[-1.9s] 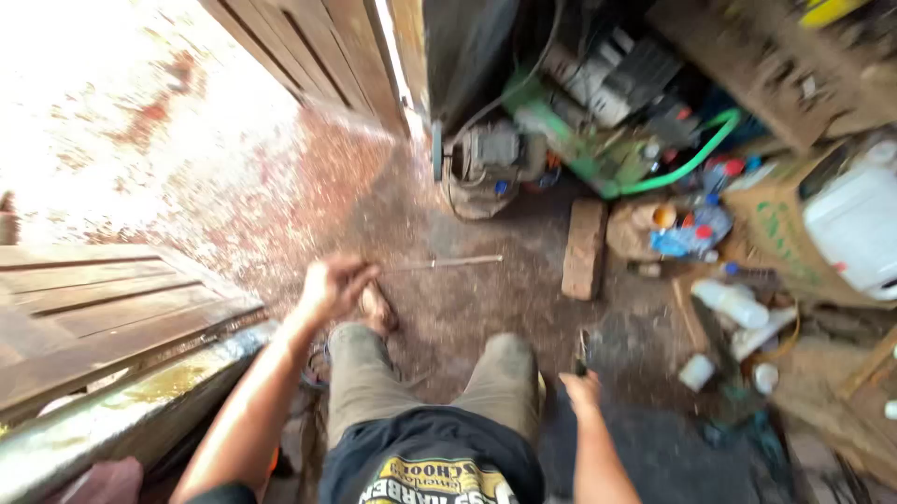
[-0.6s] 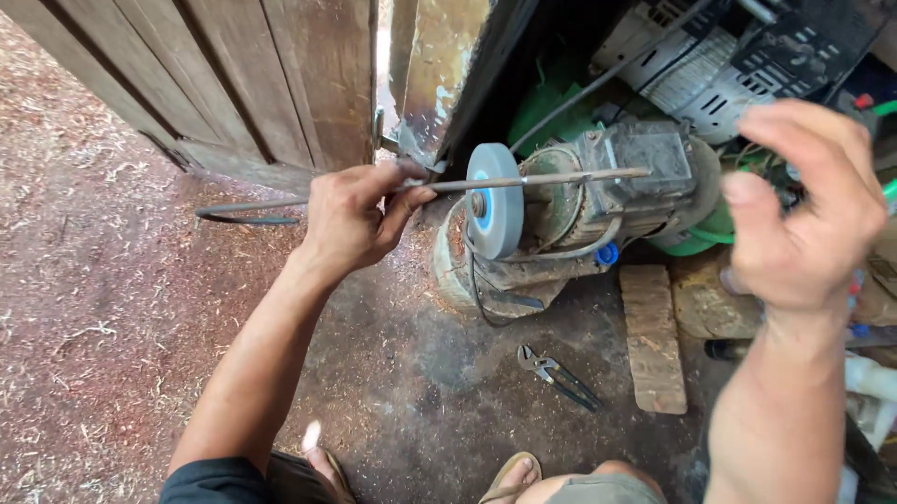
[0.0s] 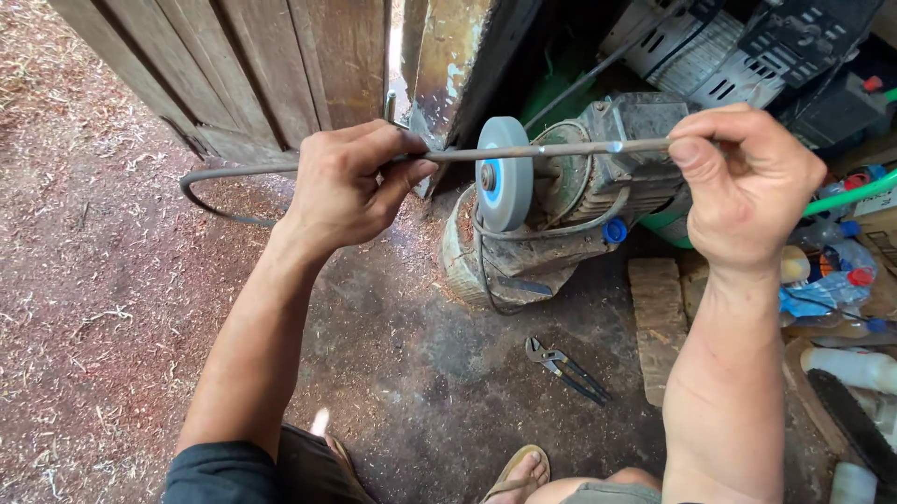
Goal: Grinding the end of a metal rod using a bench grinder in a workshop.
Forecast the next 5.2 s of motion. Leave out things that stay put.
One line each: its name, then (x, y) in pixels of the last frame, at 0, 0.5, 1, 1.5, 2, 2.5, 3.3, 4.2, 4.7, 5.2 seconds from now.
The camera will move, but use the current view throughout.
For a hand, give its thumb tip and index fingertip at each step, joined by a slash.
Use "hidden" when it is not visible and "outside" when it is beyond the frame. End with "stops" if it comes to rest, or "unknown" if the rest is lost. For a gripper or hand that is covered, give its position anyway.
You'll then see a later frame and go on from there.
hooked metal rod: (399, 160) (376, 136) (359, 145) (384, 162) (385, 163) (392, 171) (398, 178) stops
left hand: (430, 163)/(420, 152) (402, 129)/(403, 132) (383, 130)/(393, 147) (422, 158)/(415, 149) (426, 159)/(414, 156) (426, 166)/(420, 162) (428, 173)/(420, 176) (433, 181)/(413, 181) stops
right hand: (676, 135)/(686, 131) (608, 75)/(609, 84) (599, 94)/(617, 73) (614, 101)/(619, 97) (617, 121)/(616, 120) (614, 116)/(612, 116) (612, 112)/(609, 110) (612, 108)/(608, 104) (613, 105)/(606, 103) (611, 99)/(608, 97)

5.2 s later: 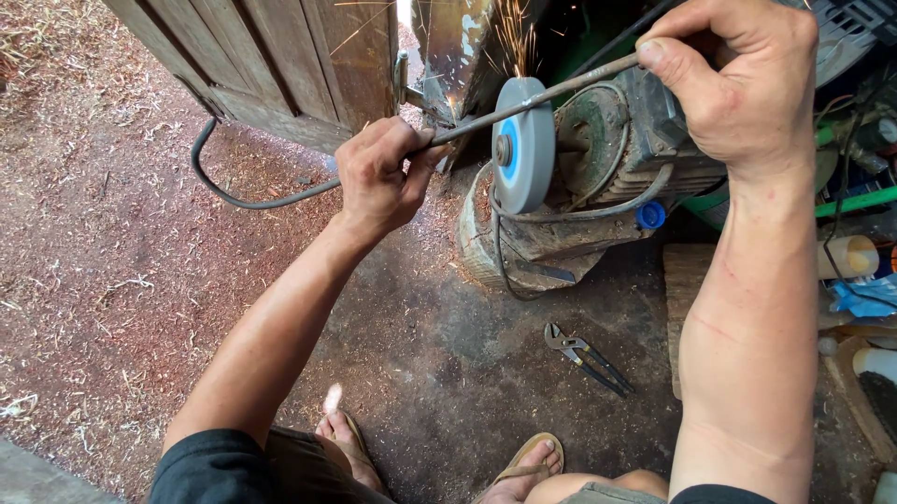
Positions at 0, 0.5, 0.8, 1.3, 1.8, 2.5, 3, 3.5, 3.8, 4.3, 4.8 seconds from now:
left hand: (443, 146)/(422, 146) (445, 143)/(422, 149) (446, 142)/(418, 152) (450, 141)/(419, 152) (446, 143)/(419, 152) (448, 144)/(430, 141) (446, 144)/(431, 148) (446, 139)/(430, 161) (444, 139)/(437, 160) (457, 148)/(444, 140) (449, 139)/(441, 137)
right hand: (660, 46)/(656, 43) (661, 46)/(654, 44) (664, 48)/(653, 43) (669, 51)/(655, 46) (654, 42)/(650, 40) (656, 38)/(647, 42) (657, 35)/(647, 50) (658, 29)/(651, 51) (661, 31)/(648, 53) (662, 36)/(646, 53) (664, 37)/(648, 61)

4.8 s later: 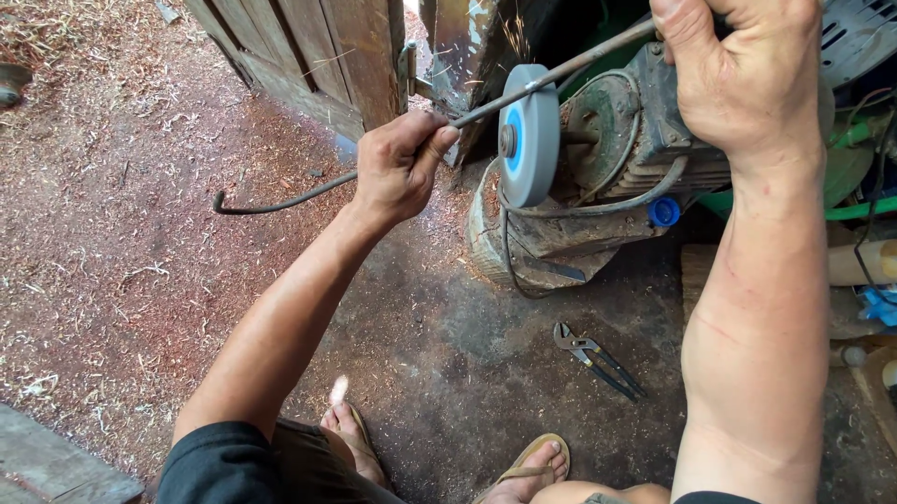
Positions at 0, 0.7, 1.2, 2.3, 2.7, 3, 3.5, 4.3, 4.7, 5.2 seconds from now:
left hand: (453, 130)/(446, 128) (457, 134)/(440, 152) (458, 134)/(447, 126) (462, 138)/(441, 161) (462, 137)/(444, 158) (465, 139)/(442, 155) (462, 133)/(457, 151) (467, 139)/(461, 132) (471, 134)/(436, 140) (462, 115)/(455, 131)
right hand: (679, 19)/(663, 46) (679, 7)/(662, 38) (682, 8)/(671, 45) (681, 18)/(670, 47) (679, 9)/(667, 46) (681, 15)/(668, 47) (681, 19)/(668, 52) (687, 13)/(666, 47) (690, 24)/(675, 60) (689, 13)/(666, 53)

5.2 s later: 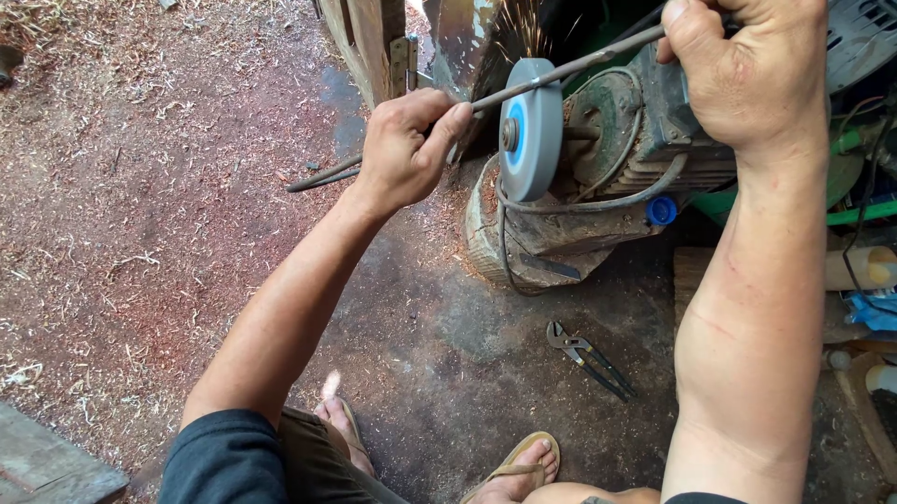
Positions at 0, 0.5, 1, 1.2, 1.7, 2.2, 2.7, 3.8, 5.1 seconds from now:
hooked metal rod: (418, 132) (413, 129) (412, 129) (410, 128) (410, 129) (414, 130) (418, 127) (443, 81) (386, 233)
left hand: (466, 108)/(458, 124) (468, 117)/(459, 111) (470, 117)/(459, 109) (473, 118)/(460, 111) (473, 118)/(461, 110) (474, 115)/(453, 121) (462, 103)/(466, 97) (541, 164)/(512, 153) (456, 250)/(432, 238)
right hand: (693, 12)/(670, 51) (696, 26)/(671, 58) (695, 30)/(678, 60) (696, 27)/(671, 57) (698, 27)/(679, 60) (701, 26)/(683, 68) (699, 26)/(682, 58) (596, 212)/(610, 195) (638, 272)/(647, 277)

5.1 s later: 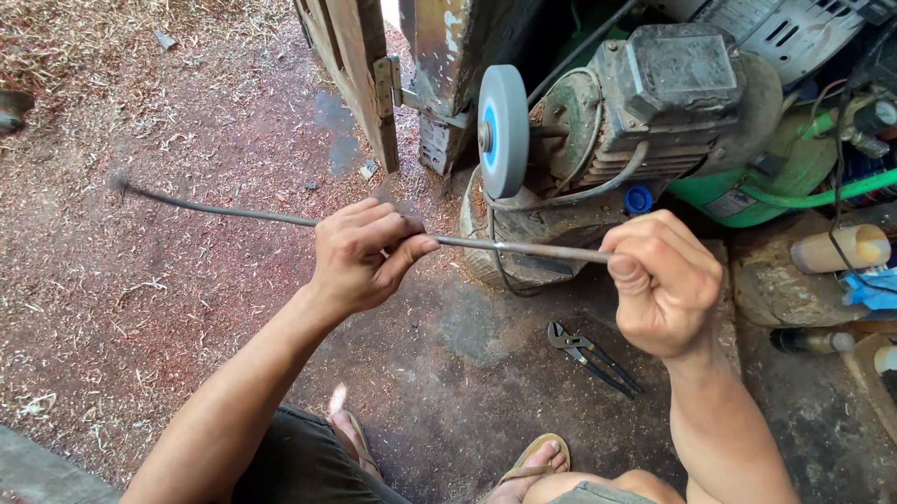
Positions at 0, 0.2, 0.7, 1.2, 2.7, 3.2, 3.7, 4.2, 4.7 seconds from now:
hooked metal rod: (371, 231) (371, 219) (369, 225) (384, 136) (399, 143) stops
left hand: (439, 244)/(416, 235) (439, 224)/(422, 220) (429, 226)/(417, 224) (438, 118)/(437, 125) (445, 124)/(447, 126) (447, 130)/(445, 122) (450, 131)/(442, 122) (454, 129)/(448, 122) (448, 123)/(448, 118)
right hand: (606, 250)/(618, 256) (633, 225)/(625, 221) (643, 257)/(619, 220) (638, 70)/(638, 68) (632, 47)/(615, 47) (628, 42)/(618, 53) (629, 41)/(615, 49) (628, 30)/(609, 43) (627, 27)/(607, 37)

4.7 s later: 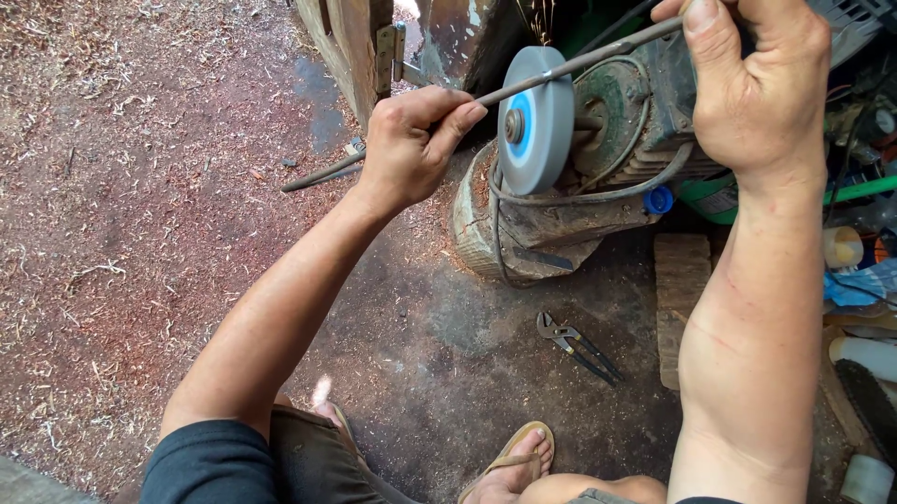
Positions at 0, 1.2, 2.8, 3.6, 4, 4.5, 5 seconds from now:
right hand: (705, 16)/(676, 25) (713, 16)/(694, 24) outside unknown

